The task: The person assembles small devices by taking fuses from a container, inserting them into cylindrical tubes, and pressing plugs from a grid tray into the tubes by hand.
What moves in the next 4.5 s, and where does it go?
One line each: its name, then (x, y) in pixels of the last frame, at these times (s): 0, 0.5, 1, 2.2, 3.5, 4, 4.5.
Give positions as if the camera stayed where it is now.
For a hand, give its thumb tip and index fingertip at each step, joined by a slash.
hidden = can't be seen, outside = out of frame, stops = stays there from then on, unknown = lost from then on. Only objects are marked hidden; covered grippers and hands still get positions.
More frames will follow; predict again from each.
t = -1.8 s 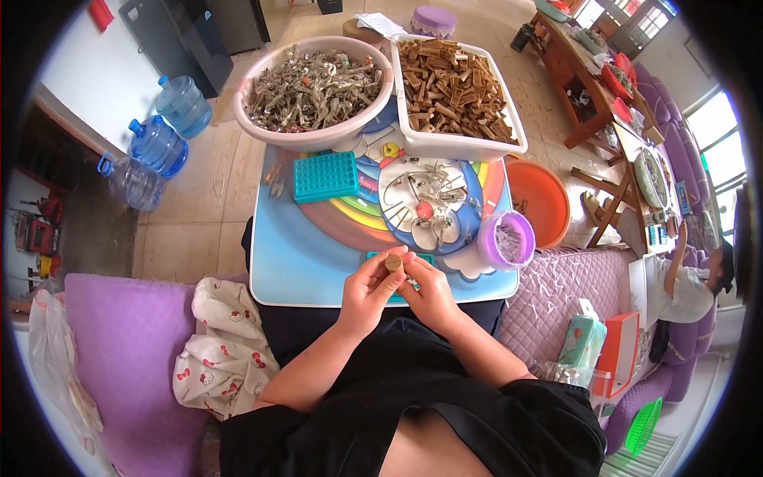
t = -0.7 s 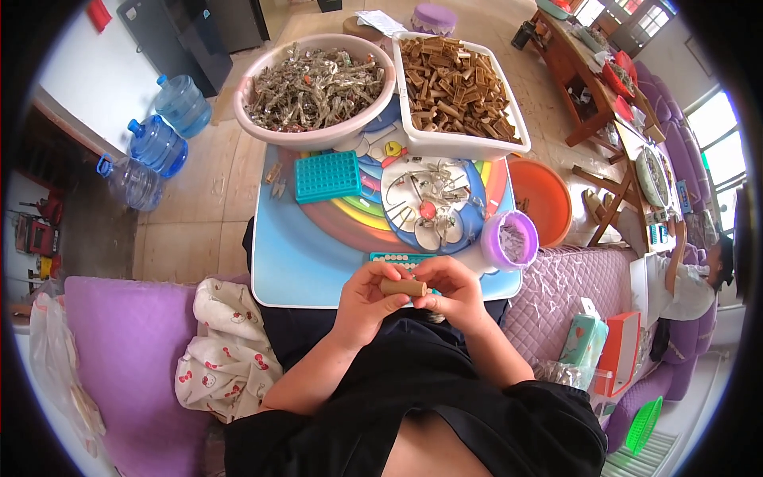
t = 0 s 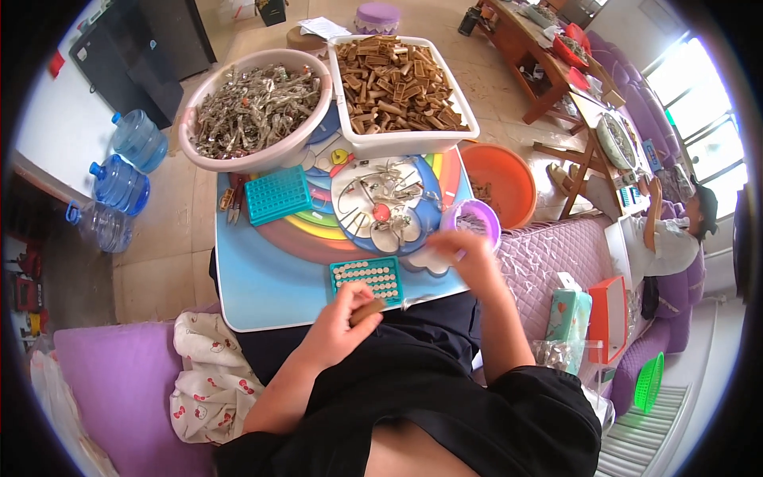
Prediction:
brown cork-shaped tube: (366, 311) (343, 302) (358, 294) (377, 280) (429, 275) (514, 219) hidden
left hand: (375, 313)/(372, 302) (357, 308)/(360, 308) (367, 296)/(373, 298) (383, 287)/(380, 258) (384, 286)/(404, 261) (319, 304)/(329, 272) (312, 285)/(336, 270)
right hand: (441, 252)/(435, 236) (470, 227)/(470, 218) (469, 226)/(465, 219) (391, 286)/(390, 273) (445, 274)/(437, 257) (525, 212)/(520, 216) (518, 165)/(513, 164)

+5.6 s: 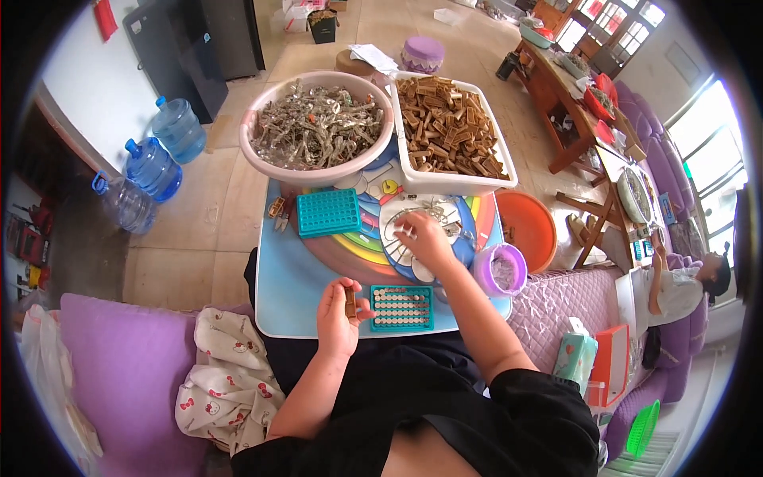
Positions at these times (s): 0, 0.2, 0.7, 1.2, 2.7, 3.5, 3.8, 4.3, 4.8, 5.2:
brown plastic tube shell: (351, 303) (355, 306) (360, 306) (371, 299) (408, 308) (411, 302) (404, 299) stops
silver LED wire bundle: hidden hidden (433, 219) hidden (439, 337) (414, 341) (416, 337) (417, 336) (414, 336) (401, 339)
left hand: (341, 287)/(353, 284) (340, 290)/(350, 287) (361, 288)/(369, 284) (389, 291)/(391, 280) (411, 321)/(411, 296) (410, 302)/(419, 288) (401, 296)/(403, 276) (395, 292)/(400, 280) stops
right hand: (395, 247)/(397, 239) (406, 217)/(408, 211) (441, 200)/(441, 203) (409, 294)/(411, 281) (418, 317)/(423, 316) (418, 313)/(420, 295) (412, 323)/(414, 288) (416, 319)/(421, 283) (412, 321)/(413, 289) (411, 321)/(407, 297)

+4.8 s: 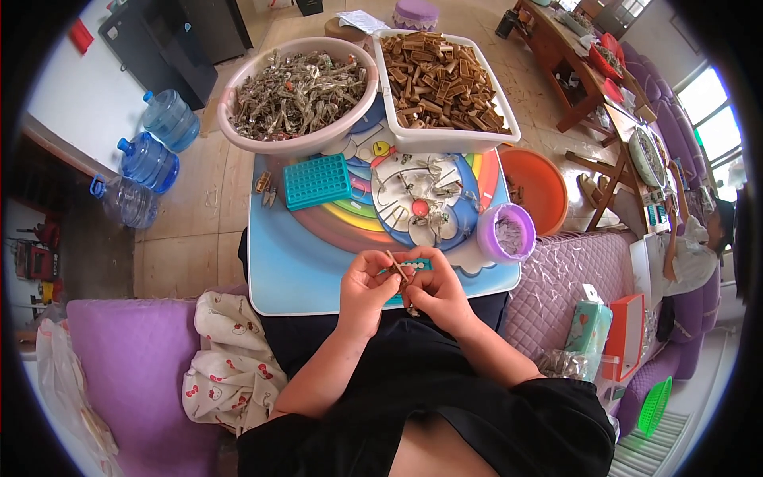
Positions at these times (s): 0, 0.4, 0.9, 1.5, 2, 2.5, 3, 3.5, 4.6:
brown plastic tube shell: (398, 270) (395, 269) (387, 281) (381, 278) (392, 283) (388, 288) (380, 282) (388, 278) (376, 274)
silver LED wire bundle: (412, 309) (399, 312) (382, 315) (381, 314) (391, 318) (392, 317) (388, 314) (390, 314) (392, 305)
left hand: (392, 272)/(390, 255) (392, 266)/(391, 249) (380, 272)/(384, 260) (370, 271)/(372, 261) (386, 277)/(388, 267) (380, 277)/(382, 268) (372, 273)/(375, 264) (389, 279)/(388, 261) (367, 277)/(365, 260)
right hand: (410, 292)/(410, 257) (410, 292)/(404, 266) (417, 258)/(415, 250) (420, 264)/(418, 257) (405, 280)/(403, 270) (404, 281)/(404, 272) (413, 267)/(412, 259) (398, 277)/(397, 267) (422, 158)/(419, 151)

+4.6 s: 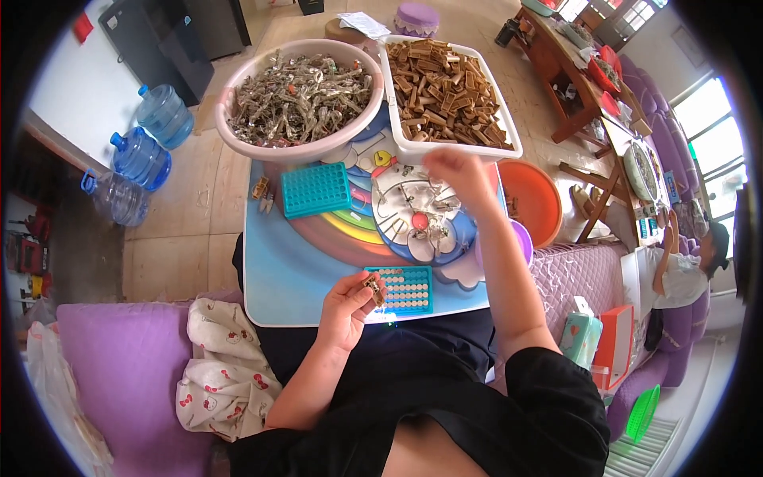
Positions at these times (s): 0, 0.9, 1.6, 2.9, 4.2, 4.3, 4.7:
brown plastic tube shell: (374, 289) (370, 265) (388, 287) (392, 299) (402, 321) (392, 325) (383, 318)
brown plastic tube cover: hidden (381, 268) (393, 284) (393, 297) (403, 320) (393, 324) (385, 317)
silver LED wire bundle: (390, 320) (385, 303) hidden hidden (436, 330) (430, 337) (400, 345)
left hand: (365, 291)/(364, 275) (369, 273)/(367, 250) (402, 296)/(392, 260) (402, 303)/(397, 284) (409, 323)/(407, 311) (406, 329)/(403, 318) (404, 327)/(400, 319)
right hand: (423, 172)/(420, 165) (392, 280)/(393, 260) (401, 297)/(403, 279) (389, 310)/(386, 278) (452, 282)/(446, 266) (490, 252)/(490, 241) (495, 247)/(496, 240)

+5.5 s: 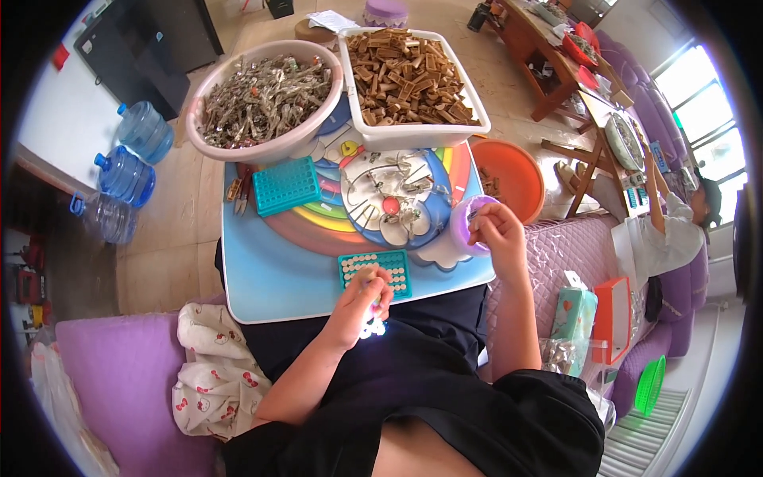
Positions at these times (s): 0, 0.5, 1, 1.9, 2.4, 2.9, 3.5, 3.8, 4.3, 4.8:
brown plastic tube shell: (370, 290) (379, 279) (376, 278) (379, 281) (376, 282) (486, 239) hidden hidden hidden hidden
brown plastic tube cover: (371, 289) (380, 279) (377, 278) (380, 281) (377, 282) (486, 239) hidden hidden hidden hidden
brown plastic tube shell: hidden hidden hidden hidden hidden hidden hidden (402, 96) (302, 270) (343, 256)
silver LED wire bundle: (373, 324) (378, 327) (377, 326) (380, 330) (379, 332) (446, 261) hidden hidden hidden hidden
left hand: (379, 283)/(388, 277) (384, 288)/(397, 268) (384, 284)/(388, 269) (387, 286)/(395, 276) (385, 288)/(392, 275) (401, 294)/(423, 279) (363, 268)/(383, 263) (355, 266)/(370, 254) (297, 263)/(301, 252) (342, 247)/(355, 249)
right hand: (478, 221)/(474, 216) (397, 284)/(396, 272) (393, 282)/(389, 268) (392, 279)/(395, 270) (391, 282)/(391, 272) (492, 241)/(484, 234) (420, 106)/(419, 99) (411, 98)/(414, 97) (349, 179)/(357, 171) (374, 290)/(369, 280)

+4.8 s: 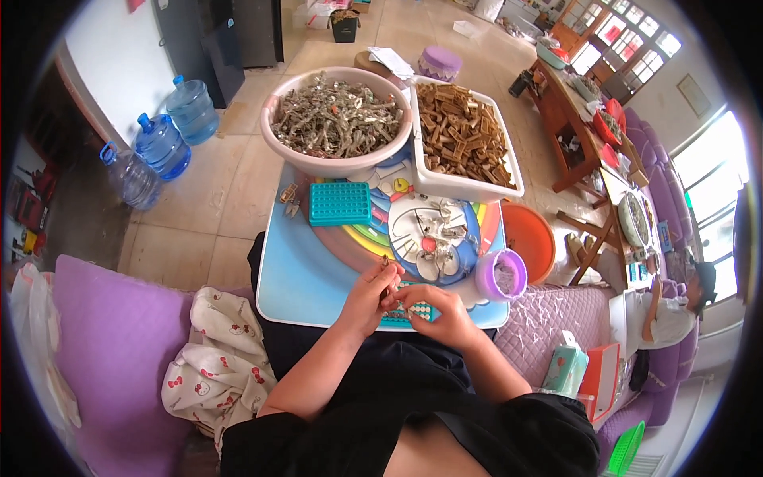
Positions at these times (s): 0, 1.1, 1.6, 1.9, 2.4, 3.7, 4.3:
brown plastic tube shell: (389, 277) (396, 305) (402, 290) (402, 295) (402, 302) (368, 292) (388, 295)
silver LED wire bundle: (399, 310) (411, 333) (411, 329) (407, 327) (405, 333) hidden hidden
left hand: (391, 268)/(400, 273) (421, 299)/(419, 290) (406, 300)/(402, 268) (405, 308)/(405, 282) (405, 314)/(407, 289) (360, 283)/(367, 273) (385, 293)/(389, 280)
right hand: (412, 311)/(410, 301) (440, 293)/(435, 286) (424, 301)/(428, 290) (414, 304)/(413, 295) (412, 308)/(413, 292) (403, 289)/(400, 284) (399, 296)/(400, 289)

